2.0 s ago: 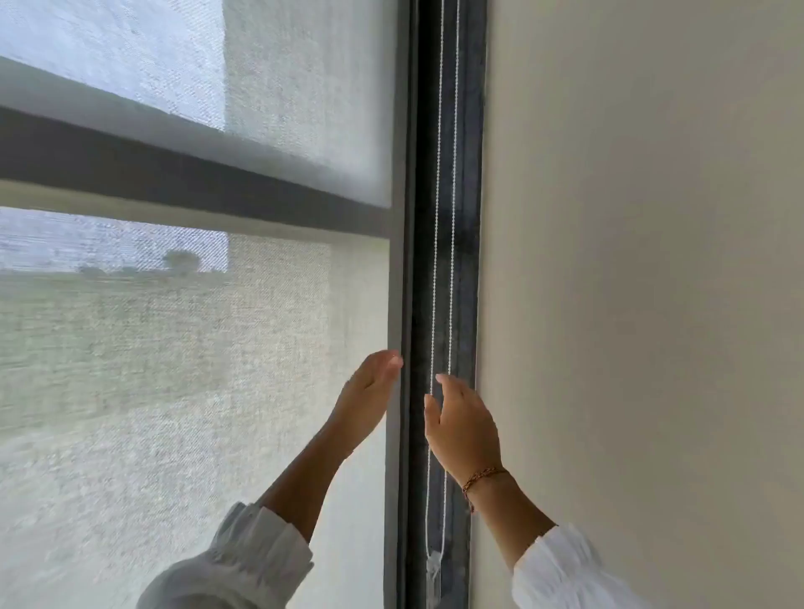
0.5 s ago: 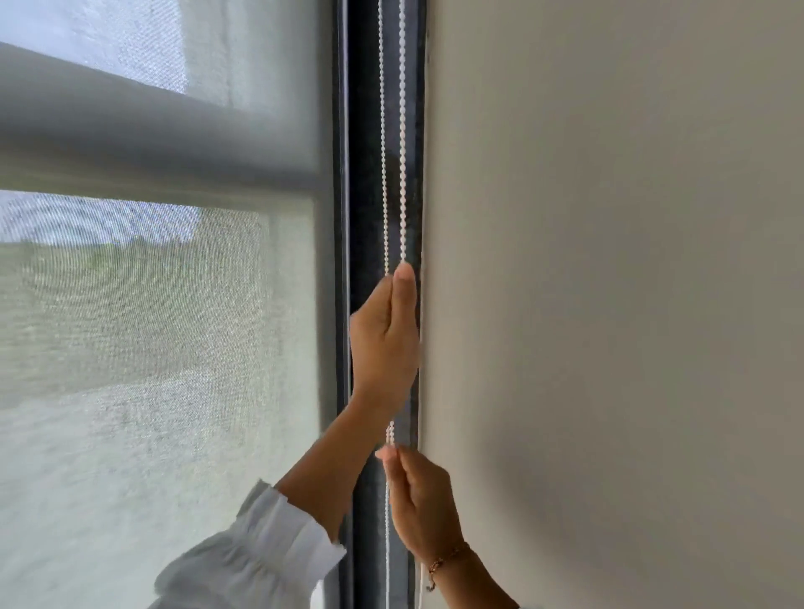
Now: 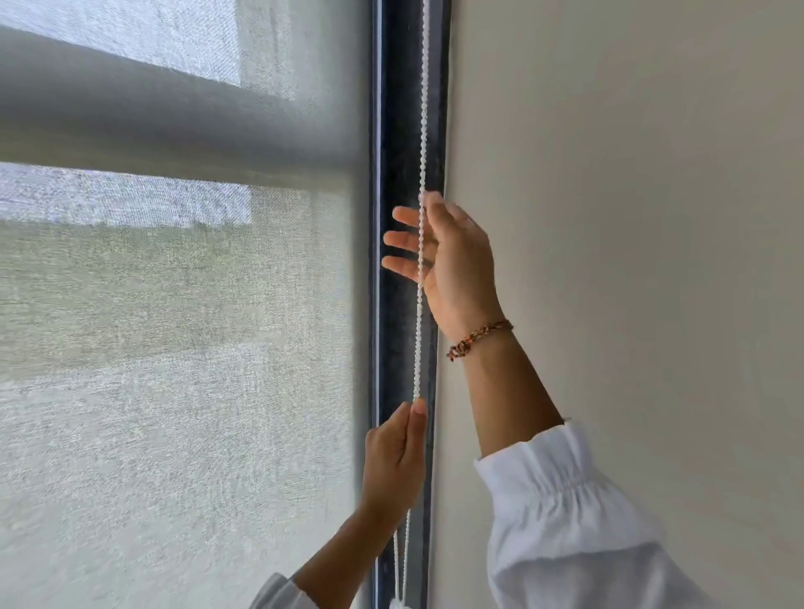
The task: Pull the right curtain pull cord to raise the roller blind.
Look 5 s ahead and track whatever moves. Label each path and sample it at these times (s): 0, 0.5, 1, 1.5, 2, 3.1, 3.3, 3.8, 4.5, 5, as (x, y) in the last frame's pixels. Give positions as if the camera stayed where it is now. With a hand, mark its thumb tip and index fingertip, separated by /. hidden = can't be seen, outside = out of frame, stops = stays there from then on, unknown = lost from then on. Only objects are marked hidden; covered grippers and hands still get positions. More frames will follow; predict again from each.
white beaded pull cord: (418, 308) (453, 244) (453, 257) (461, 281) (466, 259) (404, 223) (416, 285) (449, 198) (466, 250) (464, 250)
grey roller blind: (182, 301) (180, 274) (182, 239) (176, 266) (174, 266) (162, 269) (159, 266) (157, 231) (153, 205) (138, 163)
left hand: (423, 404)/(415, 443) (359, 219)/(406, 231) (456, 31)/(463, 95) (463, 319)/(472, 373) (417, 325)/(471, 370) (404, 239)/(422, 281) (421, 325)/(438, 364) (373, 269)/(432, 301) (452, 56)/(466, 119) (461, 344)/(467, 386)
right hand: (434, 198)/(413, 198) (447, 266)/(420, 270) (422, 350)/(399, 365) (484, 201)/(454, 205) (488, 125)/(458, 150) (456, 268)/(415, 263) (446, 181)/(415, 181) (472, 145)/(440, 149) (441, 286)/(412, 302) (456, 109)/(434, 109)

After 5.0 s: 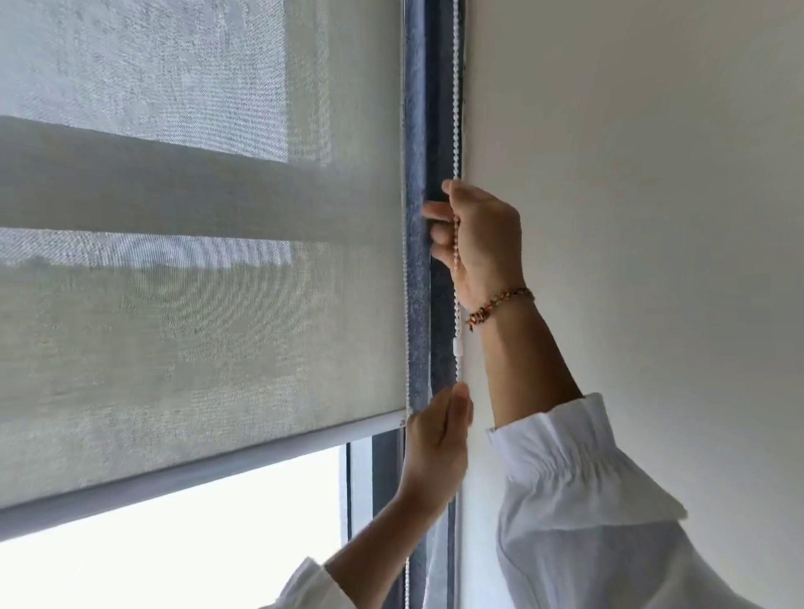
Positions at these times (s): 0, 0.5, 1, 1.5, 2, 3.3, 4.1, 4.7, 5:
white beaded pull cord: (457, 308) (440, 262) (419, 317) (405, 245) (449, 296) (457, 249) (443, 267) (446, 276) (423, 238)
grey roller blind: (201, 239) (201, 221) (198, 191) (179, 166) (178, 120) (190, 95) (189, 90) (187, 82) (187, 82)
left hand: (463, 389)/(470, 428) (380, 209)/(442, 226) (421, 163)/(455, 184) (414, 257)/(433, 288) (444, 360)/(448, 392) (455, 102)/(457, 124) (432, 127)/(440, 160) (461, 168)/(447, 156) (309, 177)/(315, 164)
right hand: (453, 188)/(436, 187) (461, 220)/(436, 218) (408, 358)/(387, 363) (460, 211)/(438, 209) (465, 163)/(438, 168) (458, 282)/(441, 272) (445, 298)/(427, 287) (437, 281)/(438, 268) (369, 286)/(400, 258)

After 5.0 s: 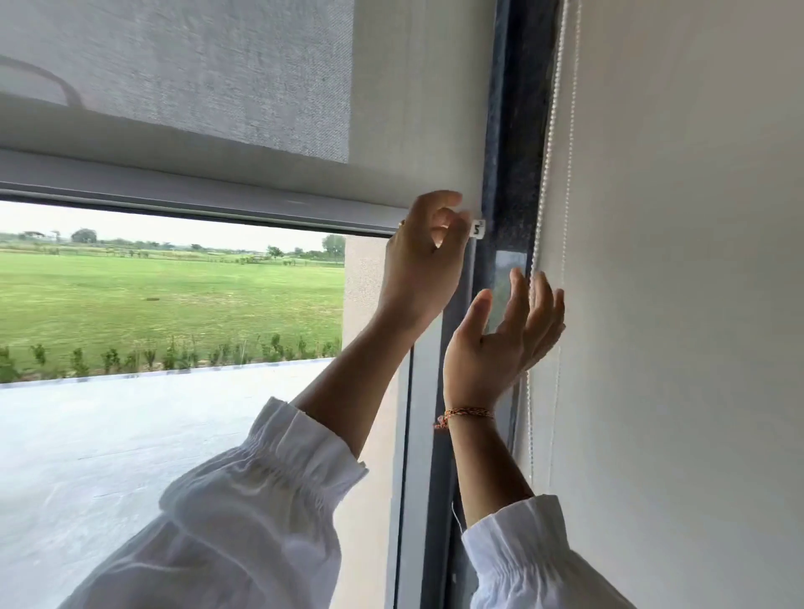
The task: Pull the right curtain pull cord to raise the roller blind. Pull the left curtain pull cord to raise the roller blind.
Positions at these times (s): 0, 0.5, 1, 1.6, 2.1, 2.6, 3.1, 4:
right hand: (489, 292)/(511, 271) outside unknown

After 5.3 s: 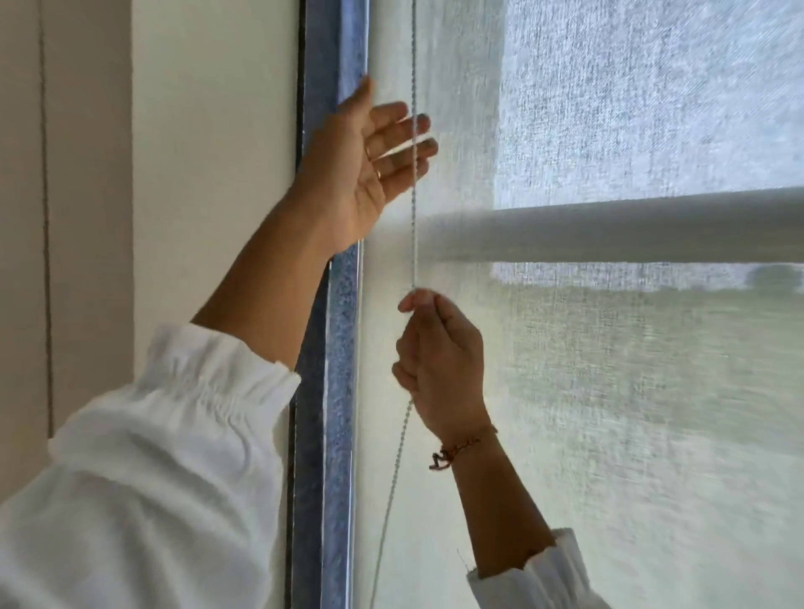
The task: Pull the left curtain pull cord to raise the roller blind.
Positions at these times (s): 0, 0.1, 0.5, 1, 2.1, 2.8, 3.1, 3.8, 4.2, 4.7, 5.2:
white beaded pull cord: (415, 276) (427, 305) (418, 321) (274, 293) (109, 353) (167, 359) (213, 366) (199, 374) (181, 337) (233, 232) (192, 380)
grey roller blind: (590, 301) (609, 304) (649, 310) (548, 303) (343, 338) (399, 361) (413, 343) (417, 341) (398, 331) (393, 316) (437, 277)
left hand: (372, 82)/(416, 114) (401, 63)/(438, 103) (412, 119)/(426, 179) (311, 336)/(307, 403) (141, 99)/(134, 164) (201, 427)/(187, 490) (219, 369)/(248, 401) (211, 192)/(210, 239) (229, 370)/(222, 418) (232, 361)/(260, 387) (229, 207)/(244, 219)
right hand: (417, 292)/(400, 313) (430, 334)/(411, 357) (391, 382)/(372, 403) (357, 170)/(324, 173) (149, 401)/(123, 420) (221, 189)/(190, 198) (253, 243)/(209, 242) (260, 406)/(231, 410) (259, 209)/(256, 196) (248, 247)/(204, 256) (236, 422)/(201, 432)

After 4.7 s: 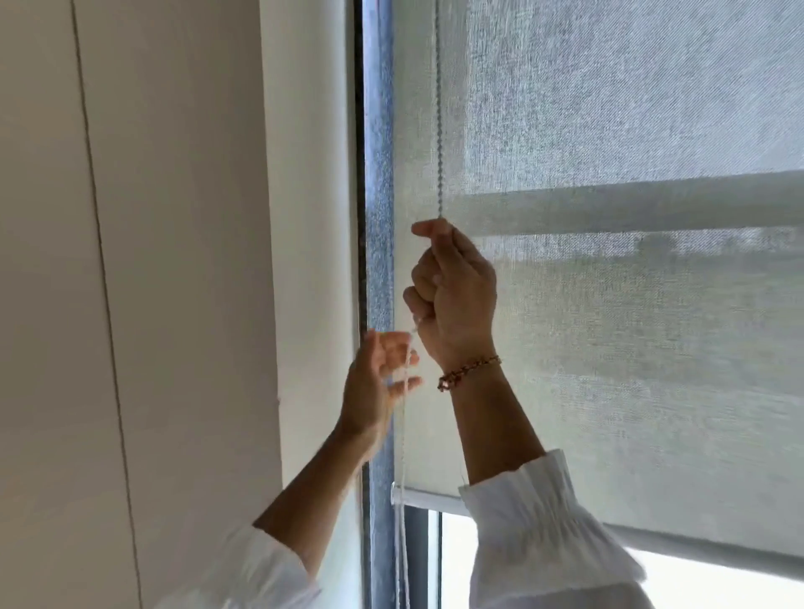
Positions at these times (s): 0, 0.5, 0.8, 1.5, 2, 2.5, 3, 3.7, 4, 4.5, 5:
white beaded pull cord: (440, 213) (394, 337) (410, 331) (402, 318) (402, 259) (402, 318) (433, 271) (424, 206) (429, 240) (413, 260) (411, 142)
grey roller blind: (601, 270) (605, 243) (600, 240) (602, 199) (616, 173) (637, 156) (647, 119) (640, 87) (637, 82) (622, 78) (611, 76)
left hand: (381, 326)/(418, 344) (397, 192)/(425, 202) (393, 192)/(419, 216) (408, 360)/(416, 393) (365, 186)/(402, 184) (388, 159)/(406, 203) (437, 296)/(454, 331) (364, 189)/(408, 185) (398, 122)/(423, 121) (416, 123)/(438, 143) (411, 160)/(419, 191)
right hand: (435, 226)/(413, 233) (389, 376)/(371, 385) (420, 317)/(383, 324) (417, 184)/(392, 184) (397, 284)/(379, 278) (412, 317)/(377, 329) (443, 128)/(433, 120) (422, 225)/(398, 218) (424, 263)/(401, 258) (453, 233)/(420, 240) (422, 82)/(407, 82)

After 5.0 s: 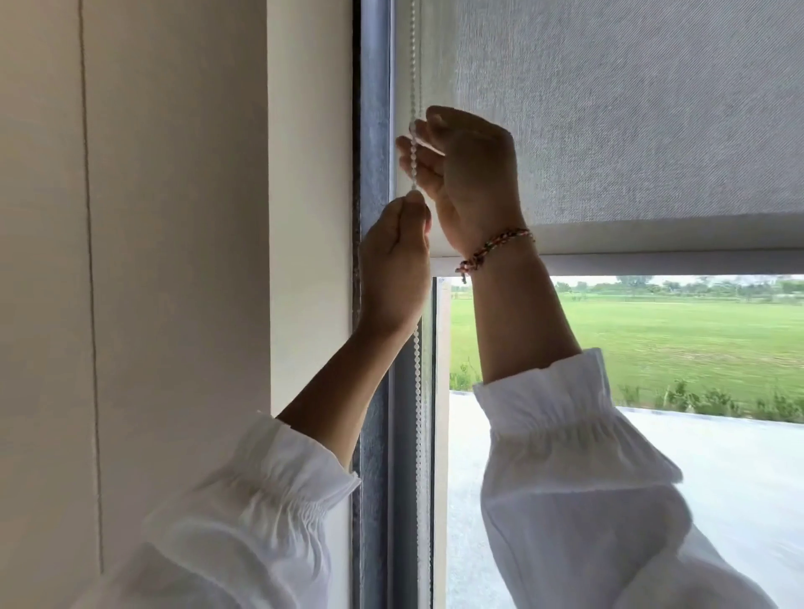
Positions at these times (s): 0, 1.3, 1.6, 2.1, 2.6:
white beaded pull cord: (415, 188) (422, 259) (428, 264) (422, 272) (414, 264)
grey roller blind: (601, 138) (604, 123) (615, 121) (610, 121) (610, 117)
left hand: (414, 204)/(422, 235) (418, 276)/(439, 308) (421, 278)/(446, 308) (417, 289)/(441, 320) (414, 286)/(423, 314)
right hand: (424, 134)/(411, 135) (423, 161)/(409, 149) (429, 157)/(415, 146) (422, 168)/(406, 161) (409, 182)/(401, 169)

